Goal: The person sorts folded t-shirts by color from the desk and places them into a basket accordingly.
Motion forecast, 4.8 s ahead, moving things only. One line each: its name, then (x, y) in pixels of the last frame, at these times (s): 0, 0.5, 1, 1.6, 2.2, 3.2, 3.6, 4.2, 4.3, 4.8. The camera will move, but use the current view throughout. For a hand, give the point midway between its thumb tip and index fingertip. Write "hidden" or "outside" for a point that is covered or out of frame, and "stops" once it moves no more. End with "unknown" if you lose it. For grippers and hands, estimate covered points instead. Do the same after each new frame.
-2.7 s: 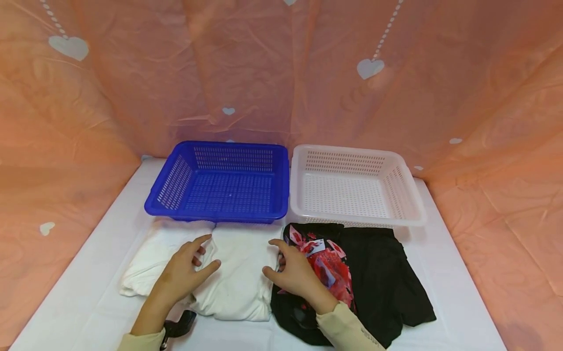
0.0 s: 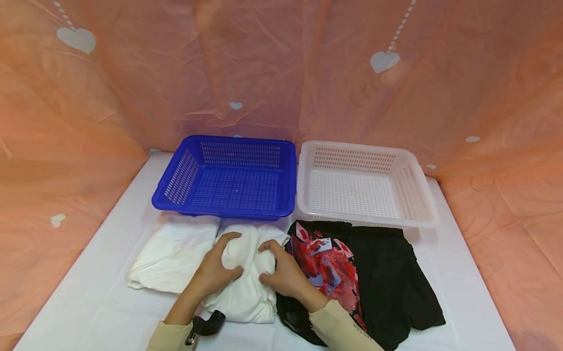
folded white t-shirt: (248, 272) (248, 267) (245, 250) (240, 198) (233, 155) (240, 172) (240, 172) (240, 181) (240, 182) (239, 187)
left hand: (238, 252) (233, 250) (225, 238) (215, 190) (210, 142) (220, 163) (221, 163) (220, 171) (220, 171) (217, 179)
right hand: (258, 264) (256, 261) (259, 248) (260, 196) (255, 148) (254, 168) (254, 169) (253, 175) (253, 176) (253, 187)

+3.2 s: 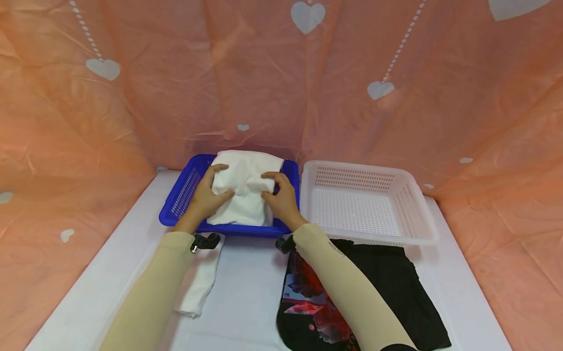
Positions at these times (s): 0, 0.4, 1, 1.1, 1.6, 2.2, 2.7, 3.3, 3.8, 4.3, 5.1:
folded white t-shirt: (245, 188) (246, 187) (244, 195) (244, 196) (243, 201) stops
left hand: (227, 179) (228, 179) (226, 186) (225, 187) (222, 195) (220, 193) (216, 191) (181, 222) (159, 248) (161, 256) (173, 263)
right hand: (259, 184) (259, 185) (257, 190) (257, 192) (257, 202) (255, 203) (245, 204) (220, 245) (216, 256) (211, 264) (204, 271)

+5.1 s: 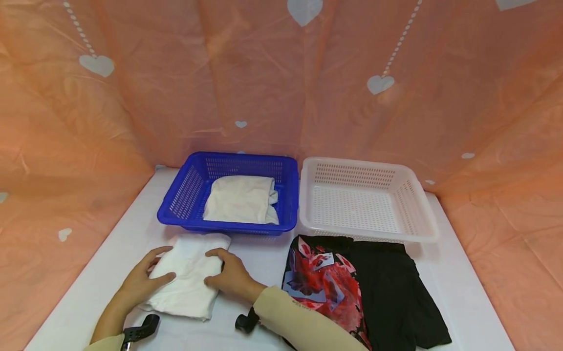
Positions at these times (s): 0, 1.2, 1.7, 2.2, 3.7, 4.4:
folded white t-shirt: (186, 275) (196, 280) (198, 268) (201, 246) (219, 186) (230, 181)
left hand: (171, 261) (181, 269) (176, 257) (170, 241) (193, 188) (207, 177)
right hand: (202, 269) (203, 275) (205, 261) (217, 239) (244, 184) (247, 182)

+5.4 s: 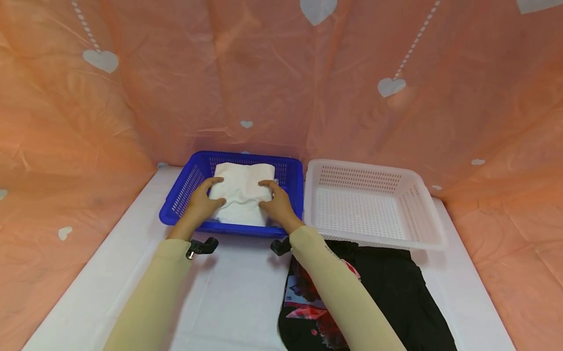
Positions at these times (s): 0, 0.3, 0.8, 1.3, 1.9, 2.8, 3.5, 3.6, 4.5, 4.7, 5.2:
left hand: (219, 189) (220, 192) (219, 191) (219, 183) (243, 201) (278, 244) (284, 267) (286, 270) (303, 284) (304, 287) (306, 290)
right hand: (256, 194) (258, 198) (259, 200) (261, 190) (282, 201) (341, 242) (352, 286) (352, 287) (335, 287) stops

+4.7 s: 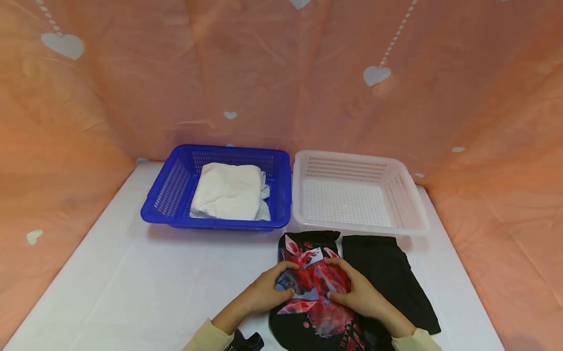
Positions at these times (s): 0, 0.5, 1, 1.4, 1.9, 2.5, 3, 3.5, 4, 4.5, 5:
black t-shirt with red print: (314, 290) (316, 290) (324, 280) (330, 249) (338, 222) (346, 184) (356, 172) (355, 184) (353, 189) (350, 194) (349, 196)
left hand: (295, 280) (297, 283) (301, 273) (303, 252) (308, 226) (318, 192) (329, 177) (335, 187) (333, 190) (330, 190) (328, 196)
right hand: (322, 278) (324, 281) (336, 272) (347, 249) (359, 228) (369, 191) (374, 176) (371, 185) (366, 186) (362, 186) (361, 191)

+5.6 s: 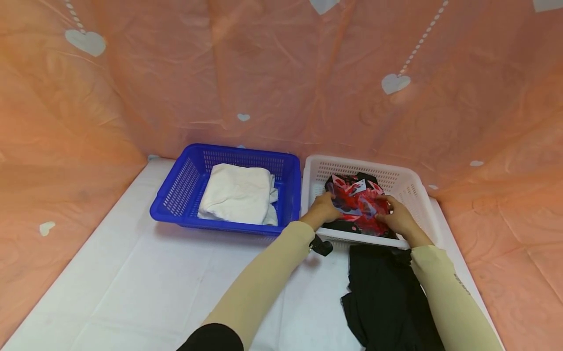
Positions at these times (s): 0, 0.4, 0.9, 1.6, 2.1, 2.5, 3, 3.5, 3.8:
left hand: (335, 205) (340, 190) (349, 221) (354, 277) (362, 283) (365, 290) (363, 294) (366, 290) (371, 284)
right hand: (373, 205) (382, 197) (397, 229) (406, 282) (398, 283) (391, 284) (389, 285) (393, 287) (402, 284)

